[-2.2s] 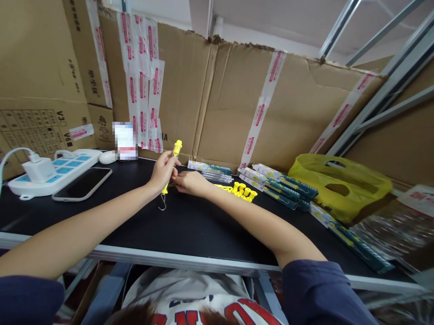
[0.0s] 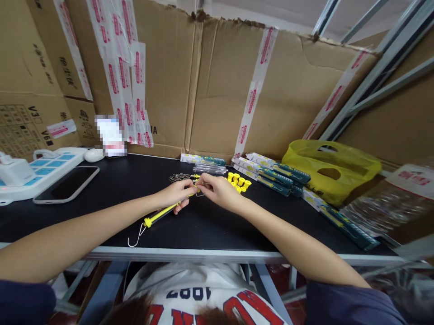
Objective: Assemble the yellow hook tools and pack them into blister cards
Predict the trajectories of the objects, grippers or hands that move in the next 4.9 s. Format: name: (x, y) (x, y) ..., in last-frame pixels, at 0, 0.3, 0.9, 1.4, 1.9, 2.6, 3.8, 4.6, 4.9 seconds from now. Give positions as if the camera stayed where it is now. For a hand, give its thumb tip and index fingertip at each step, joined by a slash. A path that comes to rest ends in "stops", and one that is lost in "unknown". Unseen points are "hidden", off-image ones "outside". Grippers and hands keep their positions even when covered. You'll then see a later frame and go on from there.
yellow spring scale with hook: (171, 208) (175, 201) (174, 203) (174, 204) (173, 202) (182, 192) (182, 188) (201, 181) (210, 176)
small metal ring: (200, 190) (206, 178) (206, 175) (206, 176) (206, 175) (210, 179) (207, 183) hidden hidden
left hand: (203, 187)/(194, 193) (199, 178)/(193, 185) (197, 177)/(198, 194) (196, 178)/(197, 195) (194, 176)/(195, 196) (198, 188)/(197, 191) (197, 185)/(193, 187) (200, 187)/(199, 179) (204, 201)/(206, 188)
right hand: (199, 188)/(199, 188) (195, 181)/(204, 181) (198, 184)/(205, 184) (198, 186)/(205, 184) (199, 182)/(204, 184) (203, 191)/(200, 180) (203, 190)/(198, 175) (216, 162)/(213, 158) (222, 156)/(220, 149)

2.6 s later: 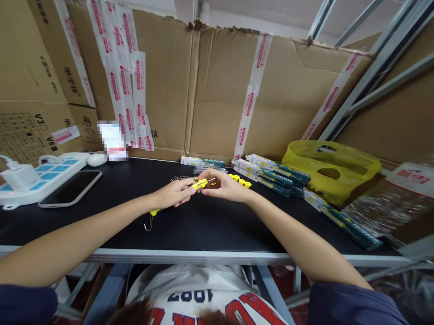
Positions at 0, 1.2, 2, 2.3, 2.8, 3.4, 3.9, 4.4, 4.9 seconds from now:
yellow spring scale with hook: (182, 194) (182, 191) (200, 184) (210, 178) (211, 178) stops
left hand: (198, 190)/(197, 193) (196, 188)/(193, 189) (200, 190)/(198, 182) (203, 203)/(206, 190) (204, 206)/(206, 189) (206, 201)/(204, 201) (205, 202)/(202, 205) (204, 202)/(200, 203) (203, 202)/(194, 201)
right hand: (203, 193)/(200, 182) (202, 192)/(197, 177) (215, 165)/(212, 161) (221, 158)/(218, 152) (222, 155)/(217, 158) stops

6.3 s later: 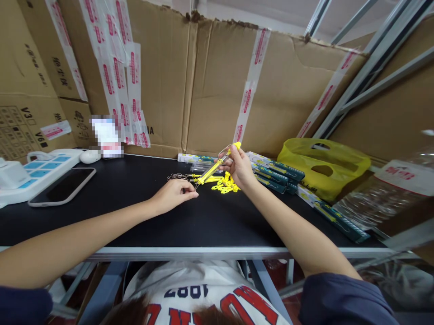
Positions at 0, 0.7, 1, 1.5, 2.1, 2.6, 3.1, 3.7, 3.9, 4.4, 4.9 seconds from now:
yellow spring scale with hook: (216, 165) (220, 168) (219, 168) (197, 183) (195, 179) (190, 173) (174, 160) (182, 172) (184, 175) (188, 185) (184, 186)
long white and teal box: hidden hidden hidden (277, 167) (273, 164) (273, 165) (226, 177) (232, 185) (233, 186) (232, 195) (237, 190)
left hand: (199, 194)/(193, 198) (200, 197)/(196, 202) (199, 197)/(196, 201) (199, 190)/(196, 168) (194, 186)/(195, 177) (189, 178)/(194, 168) (184, 166)/(180, 158) (193, 182)/(190, 171) (194, 188)/(194, 173) (199, 195)/(194, 188) (191, 192)/(196, 178)
right hand: (231, 145)/(228, 150) (235, 143)/(231, 150) (234, 143)/(230, 151) (208, 165)/(205, 167) (255, 156)/(258, 153) (263, 162)/(264, 157) (216, 179)/(206, 168) (209, 187)/(204, 172) (209, 187)/(204, 173) (200, 197)/(203, 182) (209, 192)/(204, 174)

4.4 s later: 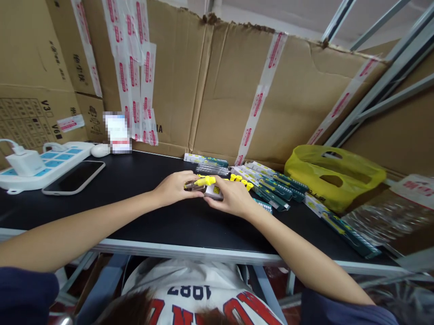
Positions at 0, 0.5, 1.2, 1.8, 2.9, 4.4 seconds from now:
yellow spring scale with hook: (194, 184) (190, 185) (182, 188) hidden (205, 182) hidden
left hand: (204, 195)/(199, 187) (196, 191)/(201, 178) (191, 194)/(198, 184) (198, 197)/(212, 190) (202, 183)/(200, 183) (204, 197)/(203, 198)
right hand: (205, 197)/(209, 183) (214, 192)/(210, 175) (208, 201)/(203, 180) (206, 202)/(203, 186) (212, 197)/(210, 179) (204, 208)/(206, 194)

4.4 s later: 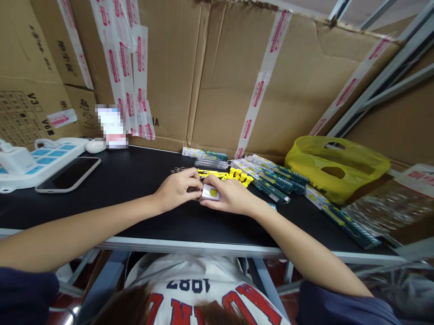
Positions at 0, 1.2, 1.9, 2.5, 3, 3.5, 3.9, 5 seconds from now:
long white and teal box: (236, 199) (236, 193) (236, 195) (234, 192) (237, 195) (235, 197) (235, 197) (194, 165)
left hand: (203, 192)/(202, 193) (201, 195)/(204, 174) (200, 192)/(200, 188) (204, 183)/(201, 183) (206, 184)/(200, 183) (205, 189)/(198, 188) (206, 197)/(197, 188) (165, 150)/(161, 152)
right hand: (202, 203)/(205, 189) (206, 195)/(206, 183) (206, 198)/(205, 185) (207, 195)/(204, 181) (206, 197)/(204, 183) (203, 199)/(202, 186) (202, 197)/(202, 185) (218, 183)/(218, 173)

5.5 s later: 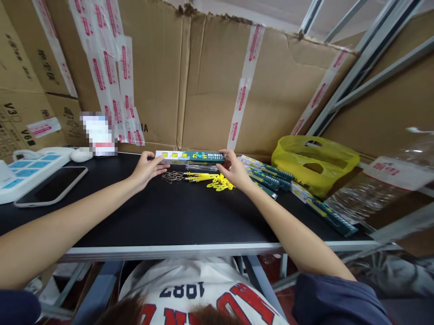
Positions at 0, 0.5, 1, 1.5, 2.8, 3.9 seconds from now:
long white and teal box: (191, 156) (181, 152) (178, 151) (177, 152) (190, 152) (193, 157)
long white and teal box: (256, 183) (250, 182) (260, 161) (262, 165) hidden hidden
left hand: (165, 157)/(155, 156) (157, 149)/(152, 147) (158, 149)/(151, 149) (156, 149)/(150, 148) (172, 148)/(169, 145) (173, 153)/(177, 155)
right hand: (217, 166)/(218, 153) (250, 186)/(247, 178) (265, 163)/(265, 156) (255, 164)/(257, 156) (192, 175)/(191, 163) (193, 175)/(193, 163)

